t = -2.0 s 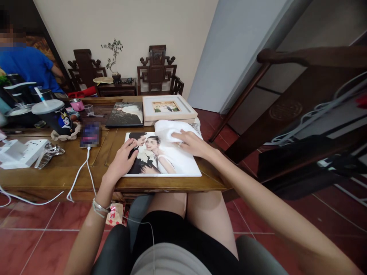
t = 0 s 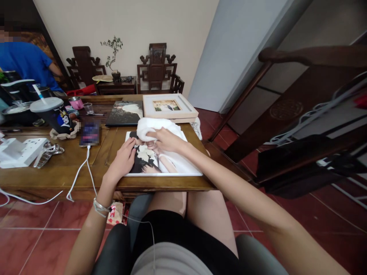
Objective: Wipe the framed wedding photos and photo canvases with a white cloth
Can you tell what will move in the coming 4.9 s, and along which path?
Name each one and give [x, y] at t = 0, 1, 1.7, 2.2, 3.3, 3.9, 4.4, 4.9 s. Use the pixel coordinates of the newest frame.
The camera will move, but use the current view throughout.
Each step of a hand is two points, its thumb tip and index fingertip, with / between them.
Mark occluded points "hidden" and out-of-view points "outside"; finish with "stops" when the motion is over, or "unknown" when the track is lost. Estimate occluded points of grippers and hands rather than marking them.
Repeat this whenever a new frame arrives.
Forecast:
white fluffy cloth: [156, 128] [150, 142] [170, 139] [148, 130] [180, 146] [181, 144] [184, 153] [176, 135]
left hand: [135, 149]/[139, 140] [133, 141]/[136, 132] [140, 150]/[143, 142] stops
right hand: [157, 141]/[145, 139] [155, 159]/[141, 156] [176, 148]/[165, 149] [147, 139]/[141, 141] [190, 159]/[187, 162] [190, 160]/[183, 161] [195, 168]/[187, 170] [183, 148]/[179, 150]

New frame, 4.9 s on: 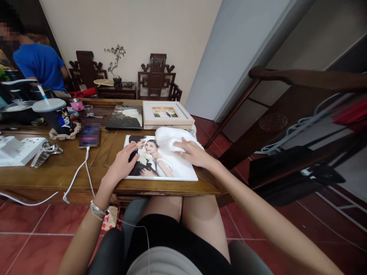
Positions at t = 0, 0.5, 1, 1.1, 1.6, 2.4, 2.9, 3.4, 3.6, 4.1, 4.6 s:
white fluffy cloth: [174, 140] [184, 171] [173, 137] [176, 145] [179, 162] [181, 176] [164, 135] [172, 171] [168, 164] [161, 139] [162, 164]
right hand: [180, 153]/[176, 155] [203, 194]/[190, 197] [176, 148]/[173, 150] [182, 159]/[175, 160] [194, 182]/[179, 183] [199, 200]/[180, 202] [168, 145]/[158, 145] [190, 192]/[169, 194] [183, 183]/[166, 185] [164, 151]/[153, 151] [174, 183]/[156, 183]

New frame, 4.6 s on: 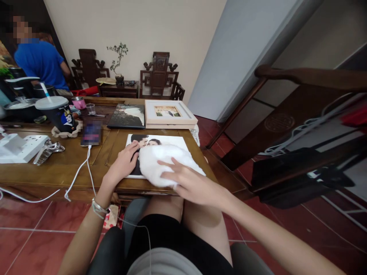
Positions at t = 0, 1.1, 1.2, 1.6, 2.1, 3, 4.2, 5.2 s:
white fluffy cloth: [165, 163] [181, 155] [178, 147] [149, 159] [172, 147] [174, 135] [176, 138] [173, 134]
left hand: [138, 153]/[143, 145] [138, 153]/[142, 146] [138, 153]/[142, 146] [131, 141]/[135, 133] [141, 153]/[145, 146] stops
right hand: [177, 183]/[158, 183] [189, 172]/[175, 171] [183, 161]/[170, 159] [157, 178]/[139, 178] [180, 161]/[170, 162] [172, 136]/[171, 138] [178, 143]/[181, 146] [174, 142]/[180, 144]

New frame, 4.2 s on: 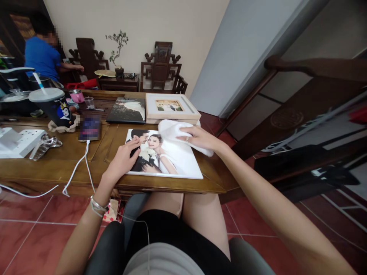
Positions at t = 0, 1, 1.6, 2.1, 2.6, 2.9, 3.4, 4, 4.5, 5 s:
white fluffy cloth: [178, 133] [175, 129] [180, 164] [167, 131] [169, 168] [160, 132] [166, 160] [168, 140] [163, 168] [158, 130]
right hand: [180, 139]/[182, 142] [176, 137]/[181, 140] [198, 184]/[185, 188] [170, 144]/[160, 144] [188, 187]/[176, 193] [164, 143]/[156, 144] [178, 179]/[162, 181] [168, 155]/[158, 156] [181, 188]/[166, 190] [154, 137]/[155, 140]

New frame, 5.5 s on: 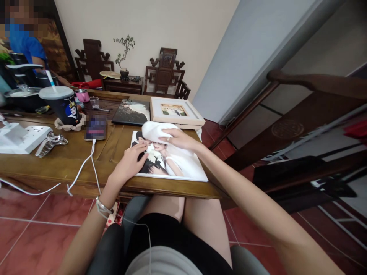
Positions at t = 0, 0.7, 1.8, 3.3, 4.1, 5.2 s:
white fluffy cloth: [159, 132] [198, 178] [193, 172] [182, 134] [176, 138] [167, 131]
right hand: [159, 138]/[158, 140] [222, 201]/[216, 206] [214, 195]/[211, 201] [183, 141]/[189, 143] [180, 148]/[177, 150] [169, 144]/[162, 145]

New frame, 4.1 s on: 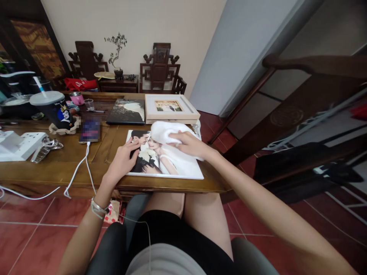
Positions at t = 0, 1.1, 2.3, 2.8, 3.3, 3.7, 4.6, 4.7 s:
white fluffy cloth: [169, 134] [160, 128] [150, 157] [165, 136] [155, 130] [182, 145] [178, 135] [179, 140]
left hand: [139, 150]/[143, 144] [138, 150]/[141, 140] [134, 140]/[139, 132] [142, 150]/[146, 143] [141, 151]/[146, 144] [141, 150]/[144, 144] stops
right hand: [174, 144]/[171, 147] [163, 141]/[156, 143] [163, 176]/[146, 179] [163, 144]/[165, 148] [156, 136]/[155, 138] [190, 157]/[191, 162] [180, 143]/[187, 147] [185, 153]/[190, 157]

